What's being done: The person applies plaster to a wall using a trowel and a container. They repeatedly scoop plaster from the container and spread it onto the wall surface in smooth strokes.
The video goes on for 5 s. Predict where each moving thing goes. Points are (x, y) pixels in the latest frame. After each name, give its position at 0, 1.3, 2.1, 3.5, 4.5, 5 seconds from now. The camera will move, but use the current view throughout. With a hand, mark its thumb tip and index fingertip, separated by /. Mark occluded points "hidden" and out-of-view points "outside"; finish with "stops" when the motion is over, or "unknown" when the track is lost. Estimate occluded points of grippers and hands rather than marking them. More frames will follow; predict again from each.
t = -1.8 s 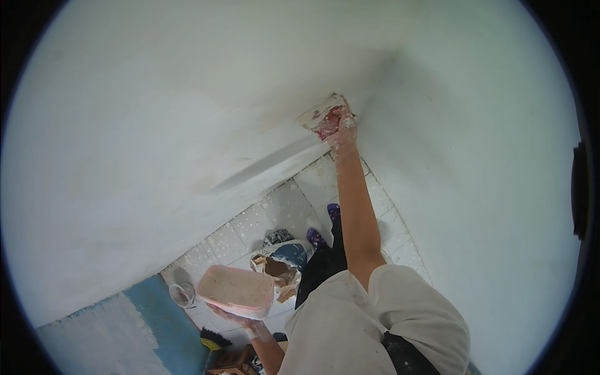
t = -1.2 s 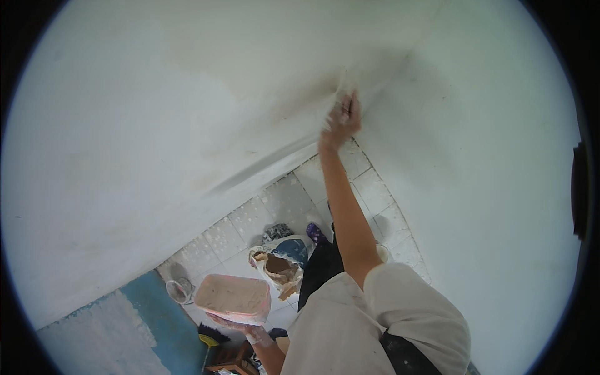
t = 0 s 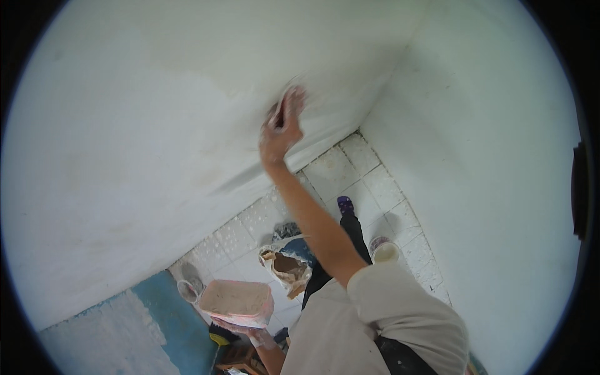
red plaster-covered trowel: (286, 104) (292, 125) (314, 122) (327, 122) (306, 128) (283, 124)
pink rectangular plaster container: (237, 303) (241, 302) (256, 264) (286, 227) (258, 248) (234, 265)
left hand: (215, 322)/(211, 301) (219, 321)/(214, 301) (237, 285)/(233, 259) (266, 238)/(267, 217) (241, 254)/(244, 234) (218, 280)/(216, 256)
right hand: (277, 111)/(293, 90) (283, 138)/(297, 115) (314, 131)/(316, 110) (323, 125)/(327, 116) (309, 131)/(315, 121) (278, 132)/(281, 120)

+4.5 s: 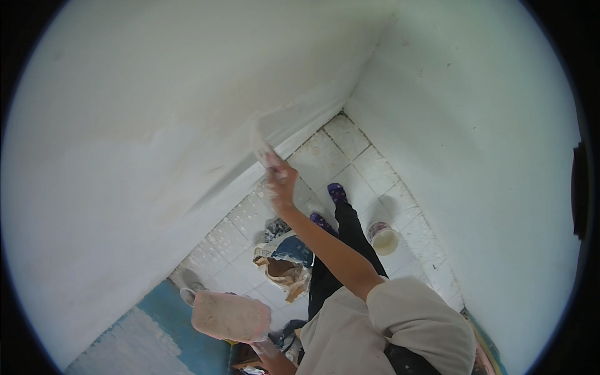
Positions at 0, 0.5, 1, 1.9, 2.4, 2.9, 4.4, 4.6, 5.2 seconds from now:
red plaster-covered trowel: (265, 153) (212, 180) (248, 194) (232, 210) (144, 373) hidden hidden hidden hidden
pink rectangular plaster container: (232, 316) (207, 347) (204, 360) (211, 359) hidden hidden outside outside hidden
left hand: (214, 325)/(213, 303) (195, 365)/(186, 339) outside/(184, 356) (198, 373)/(192, 353) unknown
right hand: (270, 157)/(278, 139) (206, 198)/(210, 171) (245, 196)/(250, 177) (231, 216)/(229, 201) (130, 372)/(119, 364) unknown

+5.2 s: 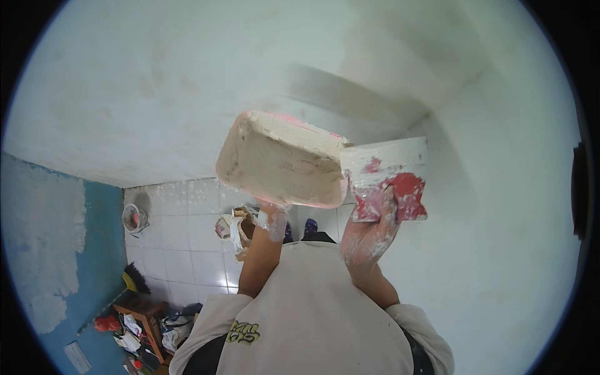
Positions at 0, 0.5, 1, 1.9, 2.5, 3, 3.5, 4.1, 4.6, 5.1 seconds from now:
red plaster-covered trowel: (386, 180) (423, 142) (433, 223) (407, 221) (396, 179) (416, 150) hidden outside hidden hidden
pink rectangular plaster container: (283, 159) (348, 201) (348, 199) (356, 219) (371, 192) (374, 156) (330, 139) (246, 132) (232, 167) (181, 170)
left hand: (249, 160)/(276, 142) (307, 197)/(337, 186) (301, 206)/(331, 191) (323, 232)/(335, 207) (337, 183)/(353, 167) (347, 148)/(358, 134) (284, 135)/(306, 116) (205, 140)/(223, 118) (188, 180)/(208, 156) (152, 185)/(164, 163)
right hand: (387, 197)/(397, 182) (423, 158)/(430, 147) (436, 235)/(440, 220) (397, 238)/(405, 224) (393, 194)/(395, 184) (425, 154)/(421, 140) unknown

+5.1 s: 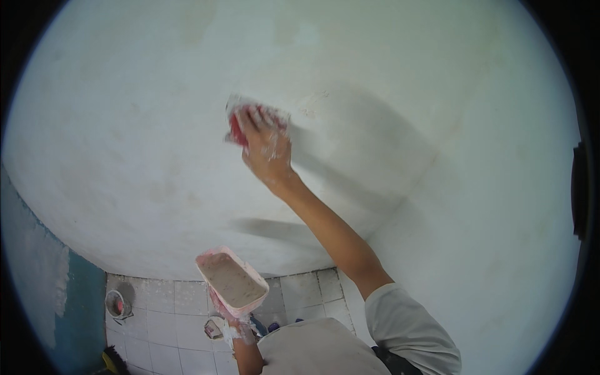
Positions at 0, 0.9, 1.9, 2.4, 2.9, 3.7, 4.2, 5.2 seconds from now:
red plaster-covered trowel: (256, 122) (357, 169) (356, 32) (234, 145) (285, 99) (252, 151) (303, 109) (329, 186)
pink rectangular plaster container: (232, 279) (225, 293) (209, 315) (207, 312) (209, 309) (218, 283) (220, 312) (240, 282)
left hand: (209, 289)/(216, 274) (201, 298)/(211, 284) (187, 322)/(194, 308) (188, 324)/(193, 309) (189, 317)/(196, 301) (197, 293)/(203, 278) (202, 319)/(207, 303) (223, 288)/(228, 275)
right hand: (255, 130)/(245, 104) (342, 163)/(351, 146) (333, 50)/(345, 21) (237, 150)/(221, 131) (287, 118)/(272, 86) (255, 155)/(239, 136) (304, 127)/(304, 98) (321, 181)/(330, 160)

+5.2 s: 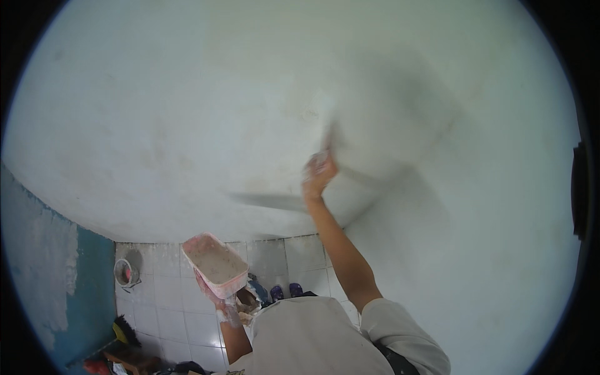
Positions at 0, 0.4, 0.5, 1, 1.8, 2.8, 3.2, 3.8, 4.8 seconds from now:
red plaster-covered trowel: (321, 157) (293, 91) (241, 122) (331, 123) (268, 136) (275, 120) (305, 124) (297, 201) (140, 278)
pink rectangular plaster container: (215, 264) (216, 270) (215, 266) (231, 263) (218, 246) (218, 256) (222, 243) (240, 251) (117, 292)
left hand: (195, 270)/(201, 256) (196, 279)/(202, 264) (196, 273)/(200, 260) (210, 269)/(215, 255) (201, 256)/(206, 242) (200, 263)/(207, 249) (206, 251)/(211, 239) (224, 261)/(224, 249) (106, 298)/(109, 286)
right hand: (311, 149)/(323, 123) (283, 106)/(297, 74) (245, 132)/(234, 108) (326, 131)/(324, 108) (273, 146)/(264, 123) (274, 138)/(277, 111) (294, 137)/(302, 117) (301, 212)/(301, 205) (147, 292)/(147, 284)

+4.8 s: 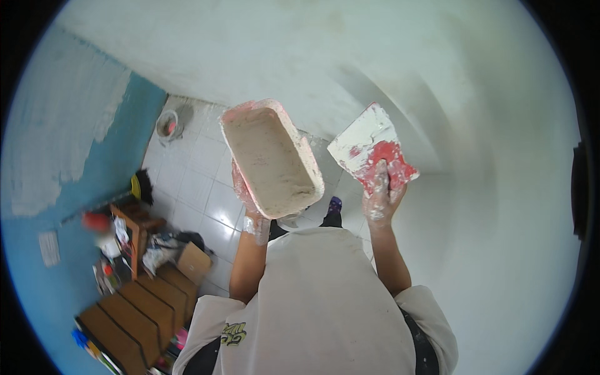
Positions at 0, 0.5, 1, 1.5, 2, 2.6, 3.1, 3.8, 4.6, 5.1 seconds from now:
red plaster-covered trowel: (372, 150) (368, 236) (456, 208) (432, 171) (463, 180) (504, 196) (510, 156) (467, 41) (479, 112) (475, 66)
pink rectangular plaster container: (272, 159) (267, 156) (356, 115) (277, 69) (314, 36) (470, 111) hidden hidden (357, 51) (355, 60)
left hand: (236, 167)/(249, 145) (229, 165)/(244, 139) (337, 120)/(324, 98) (251, 66)/(262, 53) (287, 23)/(316, 14) (470, 106)/(469, 93) unknown
right hand: (380, 177)/(390, 166) (344, 242)/(368, 243) (442, 216)/(460, 211) (429, 176)/(439, 178) (468, 191)/(470, 189) (507, 201)/(506, 199) (512, 161)/(512, 159) (463, 49)/(475, 41) (482, 110)/(482, 105) (476, 79)/(485, 71)

